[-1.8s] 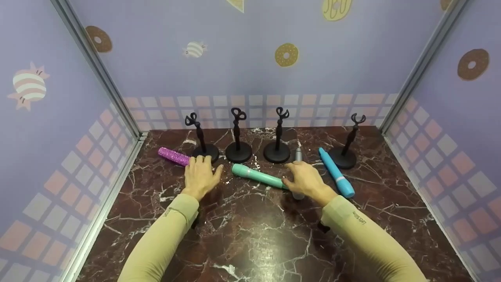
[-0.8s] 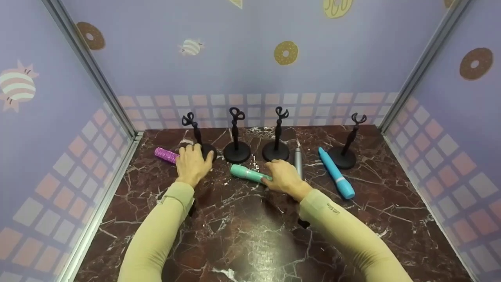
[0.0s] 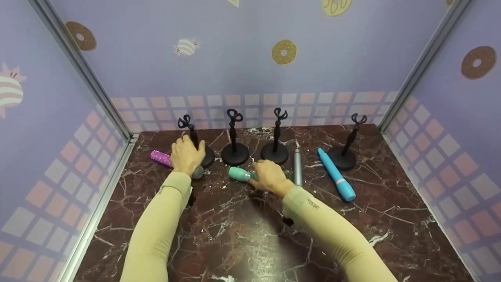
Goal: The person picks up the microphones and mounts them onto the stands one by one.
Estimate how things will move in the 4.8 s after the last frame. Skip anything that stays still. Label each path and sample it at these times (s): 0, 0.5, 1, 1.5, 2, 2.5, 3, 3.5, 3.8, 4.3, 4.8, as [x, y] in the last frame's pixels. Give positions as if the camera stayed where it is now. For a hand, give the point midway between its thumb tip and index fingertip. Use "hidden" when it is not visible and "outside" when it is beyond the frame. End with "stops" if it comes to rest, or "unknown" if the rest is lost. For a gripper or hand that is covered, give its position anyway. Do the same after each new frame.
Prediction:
black microphone stand: [195, 140] [195, 140] [196, 139] [195, 140] [198, 141] [201, 142] [202, 144] [202, 145] [203, 147] [205, 149] [207, 152]
silver microphone: [297, 172] [297, 172] [297, 172] [297, 172] [301, 170] [308, 174] [318, 176] [326, 176] stops
left hand: [193, 136] [192, 132] [193, 131] [193, 132] [195, 132] [199, 133] [201, 137] [202, 139] [202, 140] [204, 143] [206, 146]
right hand: [250, 171] [250, 174] [252, 177] [253, 178] [255, 178] [256, 178] [257, 180] [258, 181] [258, 182] [259, 180] [259, 171]

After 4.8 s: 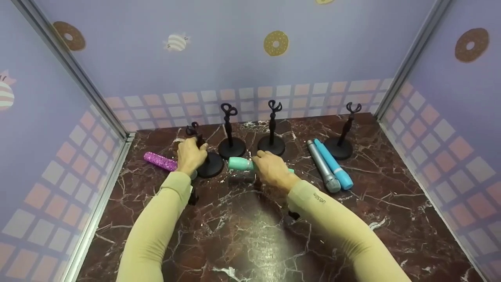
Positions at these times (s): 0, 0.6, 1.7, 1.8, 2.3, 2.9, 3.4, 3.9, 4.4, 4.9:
mint green microphone: [258, 166] [260, 158] [259, 153] [259, 153] [255, 153] [253, 150] [249, 148] [244, 148] stops
black microphone stand: [203, 147] [207, 151] [217, 163] [218, 163] [226, 169] [234, 175] [242, 179] stops
left hand: [202, 142] [206, 146] [217, 156] [218, 156] [225, 165] [234, 172] [242, 175] stops
right hand: [256, 164] [256, 155] [255, 149] [255, 150] [251, 148] [249, 144] [246, 141] [240, 143] [240, 148] [240, 150]

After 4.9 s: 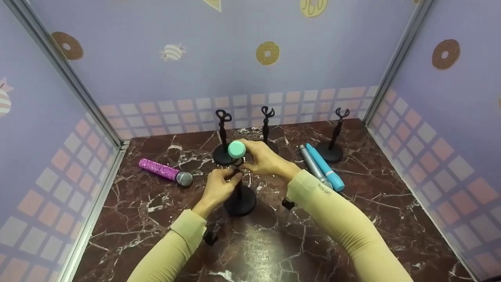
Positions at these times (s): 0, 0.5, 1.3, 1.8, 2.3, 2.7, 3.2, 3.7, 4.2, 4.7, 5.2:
right hand: [235, 153] [234, 156] [234, 157] [235, 158] [237, 158] [239, 159] [246, 165] [249, 184] [246, 195] [243, 196] [243, 198]

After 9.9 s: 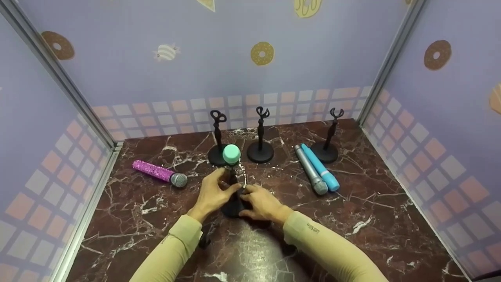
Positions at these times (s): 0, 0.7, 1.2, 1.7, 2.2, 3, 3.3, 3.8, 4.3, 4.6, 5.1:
mint green microphone: [232, 157] [231, 156] [231, 156] [231, 156] [231, 156] [231, 149] [230, 146] stops
left hand: [235, 178] [234, 173] [233, 173] [233, 173] [232, 172] [232, 166] [233, 164] stops
right hand: [237, 202] [239, 202] [238, 198] [234, 181] [231, 178] stops

